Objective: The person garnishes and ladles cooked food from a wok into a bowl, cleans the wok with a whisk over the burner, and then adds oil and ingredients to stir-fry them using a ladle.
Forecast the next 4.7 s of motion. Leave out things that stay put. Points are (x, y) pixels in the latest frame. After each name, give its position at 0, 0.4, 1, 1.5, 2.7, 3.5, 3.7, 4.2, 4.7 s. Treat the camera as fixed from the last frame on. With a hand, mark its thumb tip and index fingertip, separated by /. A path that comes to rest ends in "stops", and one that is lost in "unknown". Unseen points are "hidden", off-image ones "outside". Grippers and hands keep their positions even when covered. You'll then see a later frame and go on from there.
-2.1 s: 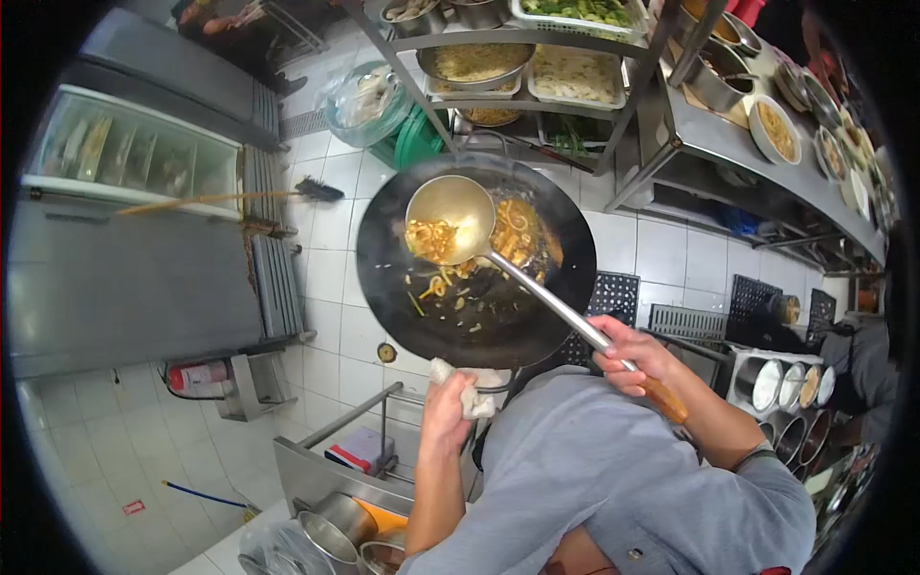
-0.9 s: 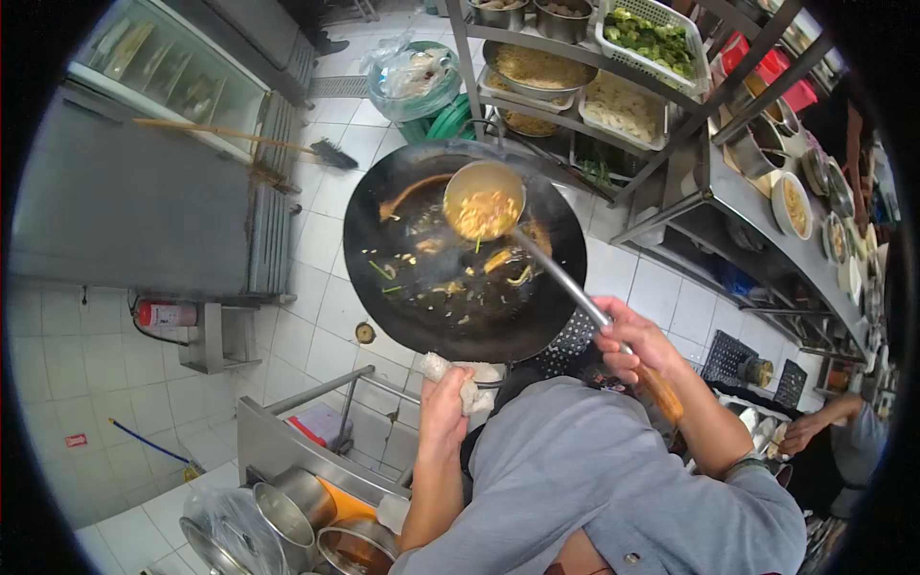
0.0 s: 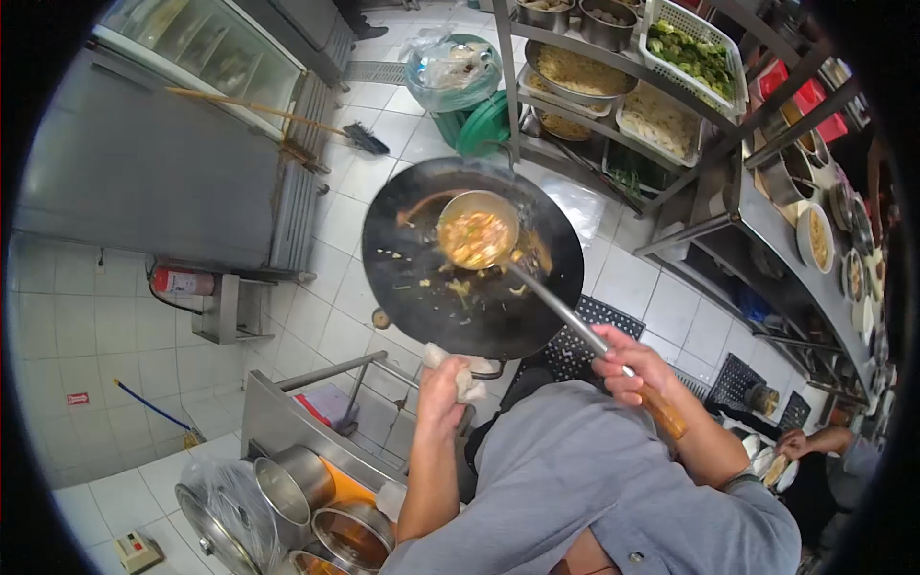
black wok: (471, 262) (475, 240) (488, 269) (496, 265) (540, 258) (756, 274) (753, 276) (746, 275) (744, 275)
steel ladle with wooden handle: (546, 296) (575, 298) (583, 298) (533, 327) (613, 312) (851, 310) stops
crumpled off-white cloth: (457, 375) (492, 369) (477, 393) (488, 357) (516, 374) (713, 348) (721, 352) (721, 361) (720, 362)
left hand: (463, 360)/(465, 351) (495, 358)/(475, 342) (481, 379)/(479, 366) (494, 349)/(481, 335) (522, 363)/(527, 355) (721, 340)/(719, 329) (727, 343)/(724, 333) (729, 349)/(723, 339) (727, 350)/(721, 340)
right hand: (612, 356)/(592, 332) (599, 348)/(594, 324) (623, 354)/(612, 330) (591, 377)/(573, 357) (682, 398)/(661, 371) (840, 340)/(842, 328) (840, 330)/(841, 320) (841, 337)/(844, 322) (833, 355)/(842, 336)

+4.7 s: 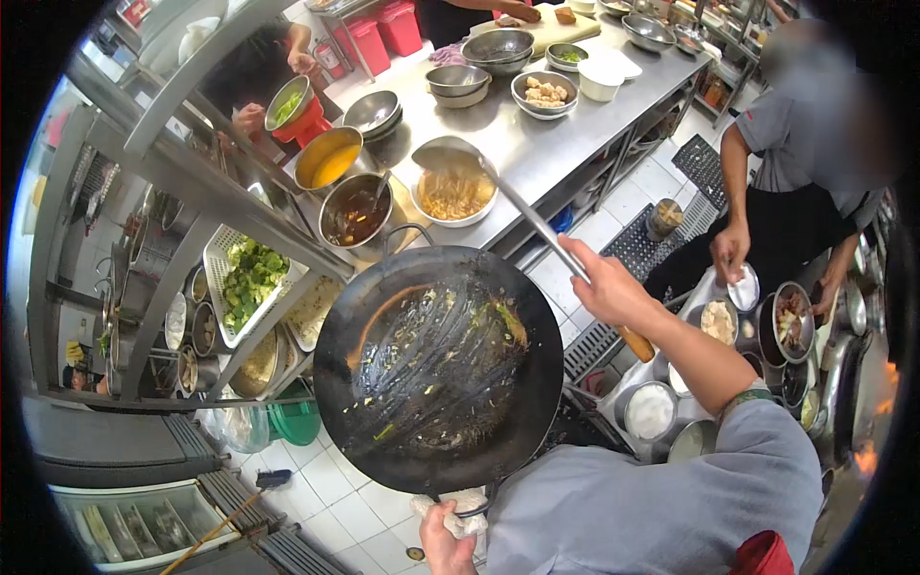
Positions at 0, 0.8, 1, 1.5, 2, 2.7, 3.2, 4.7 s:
black wok: (438, 369) (426, 365) (487, 357) outside outside outside stops
steel ladle with wooden handle: (526, 213) (516, 273) (644, 407) outside outside outside outside hidden
crumpled off-white cloth: (456, 512) (381, 506) (405, 506) outside outside (684, 554) hidden (678, 555)
left hand: (447, 505)/(447, 489) (383, 504)/(382, 484) (409, 514)/(407, 484) outside outside (678, 569)/(694, 549) outside unknown
right hand: (583, 282)/(569, 240) (567, 329)/(561, 348) (637, 528)/(641, 491) outside outside outside outside unknown

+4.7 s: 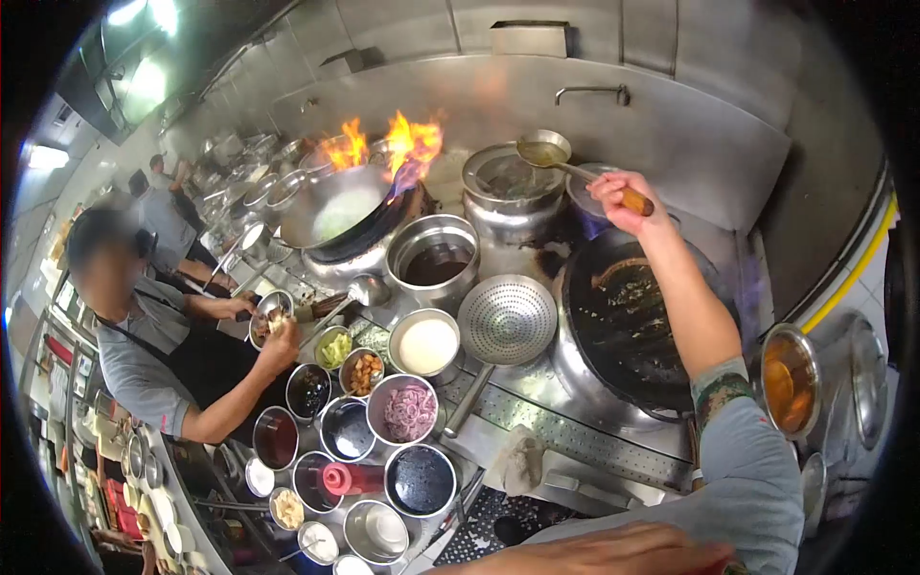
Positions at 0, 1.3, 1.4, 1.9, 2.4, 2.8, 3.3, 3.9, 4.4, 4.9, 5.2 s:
steel ladle with wooden handle: (578, 171) (657, 216) (613, 196) (557, 186) (659, 282) (673, 398) (658, 355) (648, 349) (623, 341) (629, 319) (607, 331)
bamboo wok brush: (701, 458) (701, 458) (701, 458) (701, 458) (701, 458) (701, 458) (703, 464) (675, 299) (663, 325) (737, 322) (718, 337)
left hand: outside (673, 439)/(672, 409) (651, 456)/(651, 416) (443, 565)/(418, 551) (502, 537)/(491, 513) (654, 382)/(685, 407) (595, 370)/(590, 348) (618, 352)/(599, 342) (606, 348)/(584, 330) (570, 328)/(561, 311) (519, 379)/(506, 367)
right hand: (607, 174)/(611, 177) (681, 274)/(672, 253) (631, 243)/(624, 229) (573, 186)/(578, 186) (701, 294)/(692, 293) (690, 437)/(679, 431) (712, 502)/(714, 487) (709, 350)/(706, 341) (705, 361)/(700, 349) (773, 355)/(771, 343) (760, 368)/(754, 357)

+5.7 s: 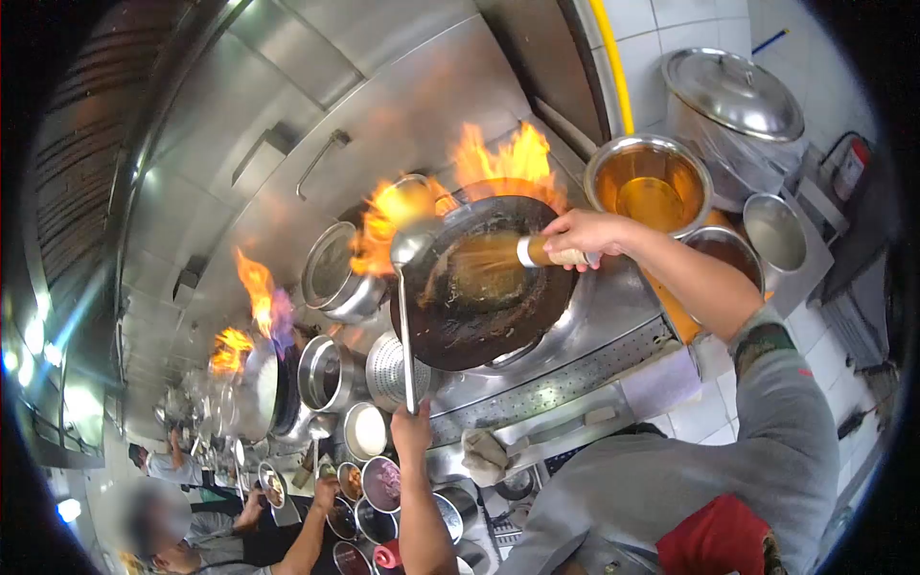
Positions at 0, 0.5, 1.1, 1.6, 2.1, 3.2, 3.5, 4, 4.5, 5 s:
steel ladle with wooden handle: (405, 331) (456, 308) (458, 299) (627, 215) hidden (644, 176) stops
bamboo wok brush: (515, 253) (565, 220) (518, 246) (543, 153) (504, 258) (465, 318) (456, 332) (472, 298) (455, 329) (466, 328)
left hand: (427, 403)/(418, 414) (489, 368)/(485, 370) (499, 364)/(490, 356) (665, 264)/(650, 260) (561, 344)/(538, 330) (521, 355)/(510, 358) (525, 352)/(513, 357) (532, 350)/(520, 355) (531, 350)/(519, 355) (533, 359)/(517, 356)
right hand: (548, 242)/(542, 229) (598, 243)/(594, 218) (560, 246)/(553, 227) (611, 170)/(592, 145) (512, 248)/(513, 236) (496, 302)/(487, 292) (499, 322)/(493, 312) (493, 288)/(497, 279) (490, 319)/(487, 308) (481, 313)/(487, 299)

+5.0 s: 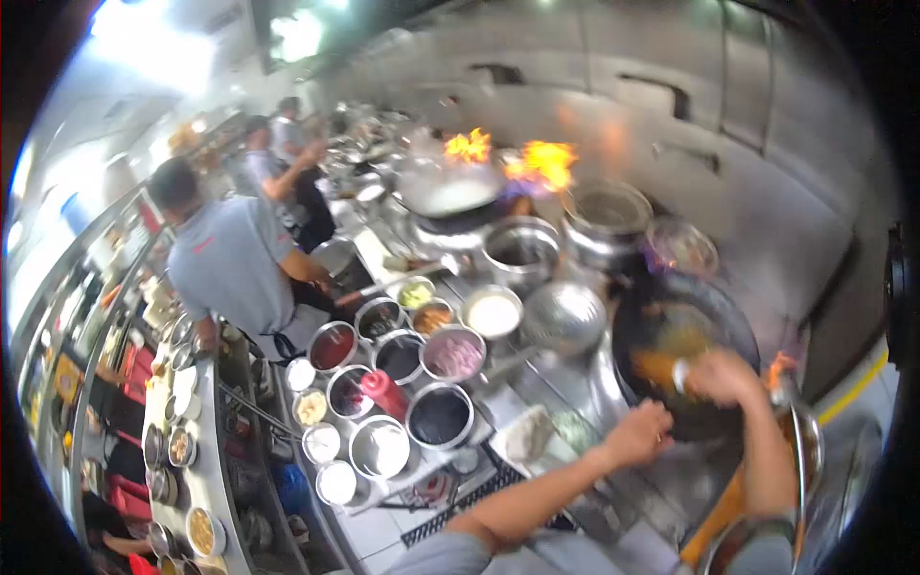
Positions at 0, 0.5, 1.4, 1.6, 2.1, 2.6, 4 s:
crumpled off-white cloth: (529, 434) (531, 430) (535, 424) (534, 427) (399, 530) (354, 562) (299, 535)
bamboo wok brush: (670, 372) (722, 361) (721, 335) (678, 329) (712, 408) (724, 390) hidden
left hand: (665, 441)/(664, 427) (580, 429)/(574, 395) (543, 440)/(528, 422) (544, 440)/(534, 424) (385, 527)/(411, 508) (340, 552)/(361, 548) (288, 532)/(294, 522)
right hand: (695, 380)/(702, 378) (744, 378)/(751, 368) (735, 351)/(733, 338) (712, 354)/(714, 338) (749, 424)/(755, 399) (739, 414)/(744, 404) outside/(431, 562)

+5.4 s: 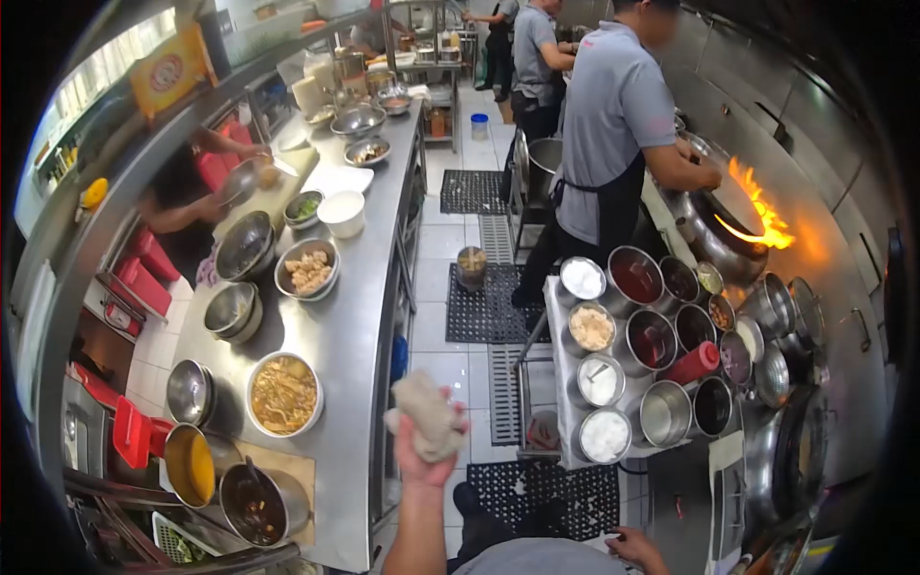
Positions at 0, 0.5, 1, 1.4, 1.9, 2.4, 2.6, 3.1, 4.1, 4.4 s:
black wok: (799, 453) (799, 453) (799, 453) (799, 453) (802, 455) (797, 455) (798, 457) (810, 399) (837, 293) (851, 305)
crumpled off-white cloth: (427, 415) (697, 479) (765, 496) (779, 481) (794, 481) (785, 486) (785, 490) (806, 425) (838, 313) (857, 341)
bamboo wok brush: hidden hidden (753, 554) hidden (823, 478) (826, 469) (841, 485) (791, 548) (762, 549) (764, 548)
left hand: (394, 418)/(427, 387) (702, 481)/(700, 466) (775, 489)/(766, 493) (787, 463)/(781, 476) (805, 464)/(797, 476) (794, 477)/(792, 481) (795, 481)/(793, 483) (813, 418)/(813, 422) (841, 323)/(834, 307) (855, 348)/(854, 332)
right hand: (606, 542)/(614, 533) (747, 558)/(757, 549) (733, 568)/(742, 567) unknown

